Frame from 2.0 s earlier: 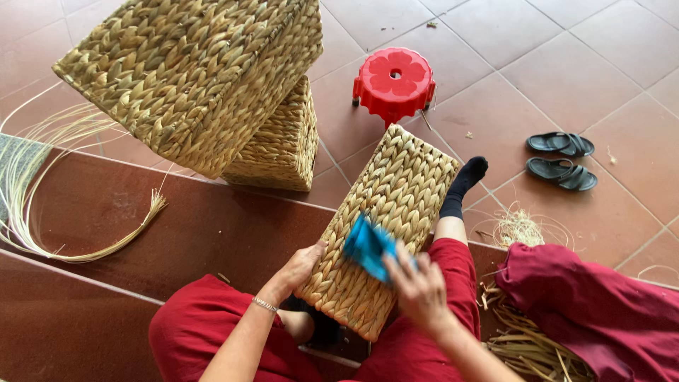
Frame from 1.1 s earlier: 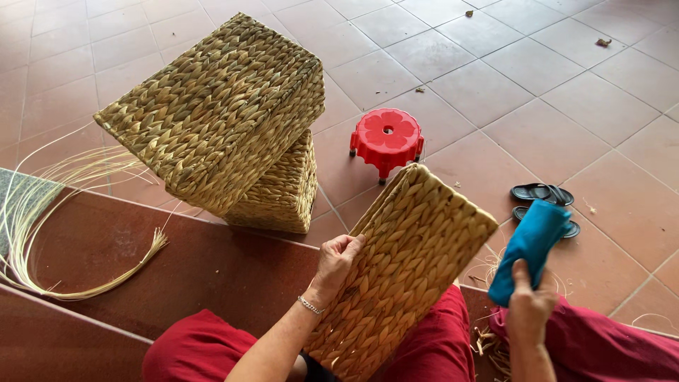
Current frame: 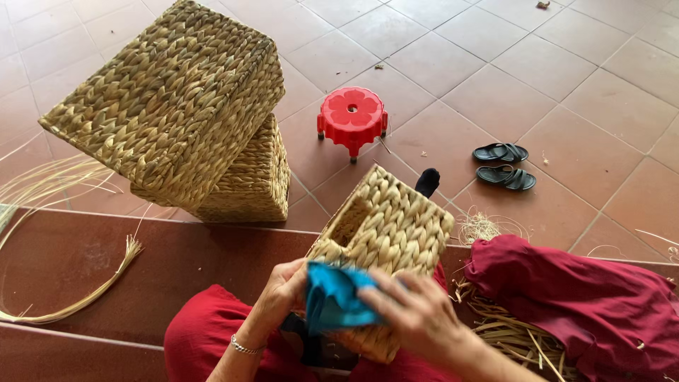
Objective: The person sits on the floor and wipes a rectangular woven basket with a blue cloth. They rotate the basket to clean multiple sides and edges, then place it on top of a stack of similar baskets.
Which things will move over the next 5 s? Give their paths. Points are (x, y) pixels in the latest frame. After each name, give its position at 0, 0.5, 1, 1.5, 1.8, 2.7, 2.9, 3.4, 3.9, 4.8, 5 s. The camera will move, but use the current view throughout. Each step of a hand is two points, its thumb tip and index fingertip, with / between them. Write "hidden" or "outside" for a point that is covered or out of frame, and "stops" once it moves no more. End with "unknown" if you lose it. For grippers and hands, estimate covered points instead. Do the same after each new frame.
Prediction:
rectangular woven basket: (382, 249) (371, 249) (371, 256) (360, 255) (352, 256) (354, 255) (359, 248) (348, 255) (350, 259) (349, 257) (351, 249)
blue cloth: (339, 297) (332, 262) (418, 178) (337, 253) (392, 188) (338, 238) (299, 304) (373, 205) (358, 197) (390, 183) (323, 245)
left hand: (309, 267)/(323, 277) (299, 262)/(317, 268) (306, 265)/(317, 279) (290, 249)/(299, 265) (292, 249)/(305, 258) (281, 247)/(294, 259) (282, 248)/(294, 260) (281, 249)/(296, 259) (283, 249)/(293, 266) (282, 241)/(289, 260) (274, 245)/(289, 259)
right hand: (378, 307)/(368, 287) (366, 292)/(356, 276) (429, 208)/(434, 189) (379, 274)/(368, 259) (404, 228)/(403, 206) (366, 272)/(361, 255) (330, 324)/(326, 308) (393, 236)/(390, 219) (388, 222)/(382, 204) (405, 212)/(404, 191) (356, 272)/(347, 257)

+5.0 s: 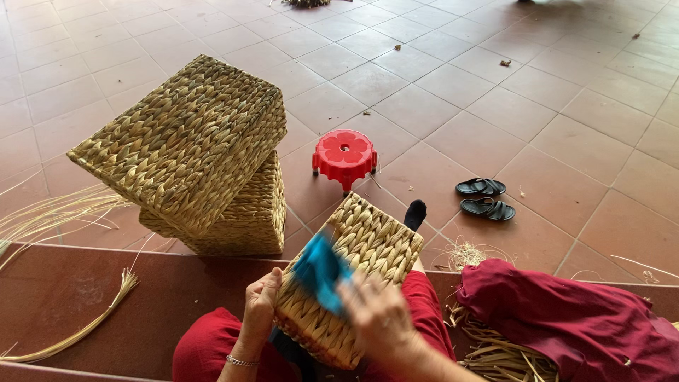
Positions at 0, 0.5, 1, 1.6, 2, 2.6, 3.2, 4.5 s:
blue cloth: (323, 272) (381, 197) (309, 307) (287, 321) (386, 197) (343, 264) (422, 236) (391, 276)
left hand: (273, 275)/(287, 288) (282, 273)/(286, 293) (277, 272)/(281, 292) (274, 271)/(284, 291) (283, 273)/(286, 295) (277, 274)/(291, 284) (309, 255)/(312, 257) (287, 297)/(299, 306)
right hand: (355, 297)/(346, 282) (395, 218)/(394, 202) (348, 323)/(337, 304) (324, 338)/(316, 317) (401, 219)/(398, 203) (376, 286)/(373, 269) (427, 244)/(423, 233) (408, 310)/(405, 283)

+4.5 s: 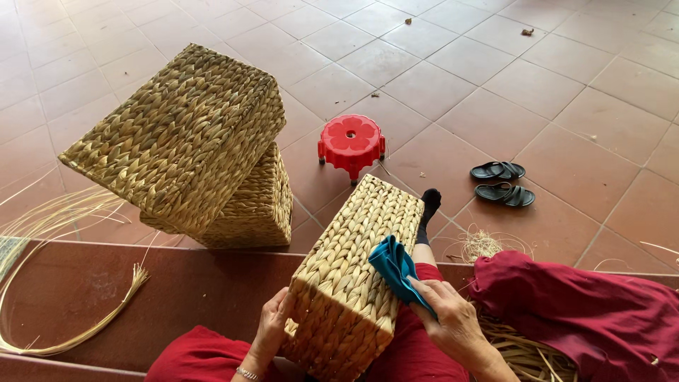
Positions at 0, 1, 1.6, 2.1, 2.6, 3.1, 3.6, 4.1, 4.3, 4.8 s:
rectangular woven basket: (352, 278) (364, 258) (371, 285) (371, 288) (378, 272) (367, 283) (377, 282) (373, 286) (377, 276) (366, 289)
blue cloth: (398, 271) (333, 334) (363, 240) (376, 206) (330, 350) (393, 195) (338, 317) (357, 244) (329, 359) (392, 198)
left hand: (292, 291)/(305, 300) (316, 300)/(328, 305) (311, 314)/(327, 316) (315, 311)/(330, 315) (299, 309)/(321, 321) (311, 308)/(330, 313) (303, 310)/(324, 322) (302, 311)/(325, 320) (299, 313)/(322, 324) (304, 312)/(325, 318)
right hand: (415, 305)/(412, 278) (367, 351)/(349, 331) (388, 258)/(377, 247) (400, 218)/(384, 203) (350, 360)/(341, 345) (414, 213)/(402, 193) (372, 316)/(353, 307) (385, 264)/(370, 248) (356, 369)/(339, 353) (410, 217)/(401, 198)

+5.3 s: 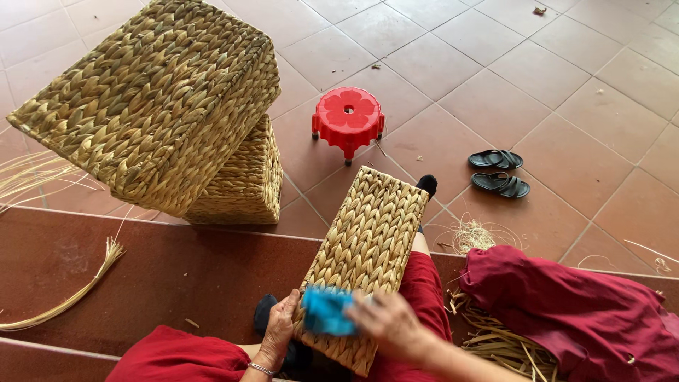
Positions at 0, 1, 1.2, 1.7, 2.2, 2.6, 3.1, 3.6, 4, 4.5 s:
blue cloth: (328, 311) (369, 220) (388, 195) (332, 321) (367, 222) (342, 290) (326, 276) (394, 177) (317, 330) (386, 223)
right hand: (366, 317)/(349, 304) (397, 237)/(382, 222) (408, 213)/(397, 196) (369, 329)/(351, 313) (393, 244)/(382, 230) (380, 296)/(359, 286) (355, 291)/(343, 275) (410, 194)/(401, 175) (348, 338)/(332, 328) (408, 248)/(399, 230)

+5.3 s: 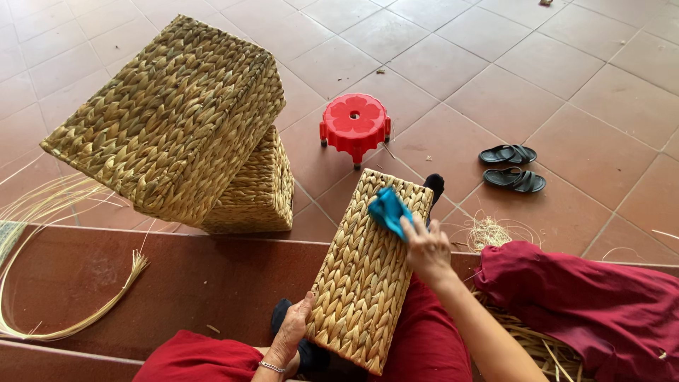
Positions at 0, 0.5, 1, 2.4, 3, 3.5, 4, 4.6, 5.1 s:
rectangular woven basket: (366, 272) (365, 269) (352, 264) (318, 287) (320, 285) (317, 284) (318, 293) stops
blue cloth: (390, 211) (374, 301) (403, 279) (398, 225) (309, 291) (413, 229) (398, 234) (360, 215) (353, 266)
left hand: (311, 291)/(328, 297) (316, 325)/(315, 312) (290, 263)/(307, 262) (220, 301)/(241, 293) (300, 326)/(255, 281) (278, 303)/(246, 260) (279, 319)/(230, 288) (291, 346)/(259, 314) (290, 359)/(258, 323)
right hand: (414, 230)/(403, 214) (394, 338)/(388, 310) (407, 310)/(410, 286) (401, 240)/(398, 227) (337, 305)/(325, 289) (400, 225)/(402, 220) (394, 251)/(397, 240) (378, 231)/(370, 216) (367, 296)/(362, 274)

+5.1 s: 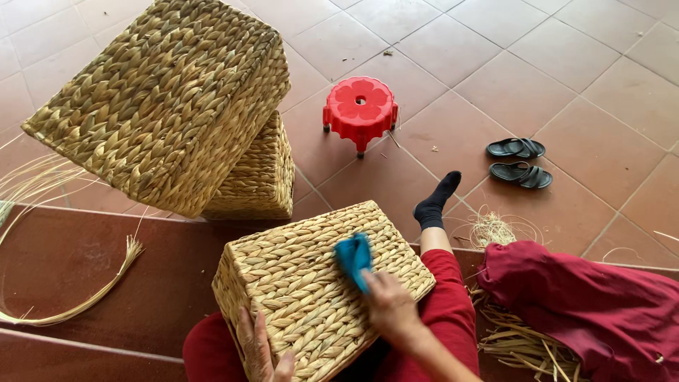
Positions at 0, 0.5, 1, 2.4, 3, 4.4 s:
rectangular woven basket: (320, 289) (315, 292) (321, 288) (314, 290) (333, 288) (237, 371)
blue cloth: (354, 259) (386, 248) (276, 337) (403, 241) (387, 225) (332, 236)
left hand: (288, 351)/(257, 314) (293, 351)/(257, 310) outside/(263, 314) outside/(266, 321) (276, 317)/(253, 293) outside
right hand: (368, 290)/(364, 268) (403, 268)/(398, 254) (323, 361)/(302, 340) (404, 265)/(407, 251) (388, 234)/(387, 222) (348, 262)/(341, 247)

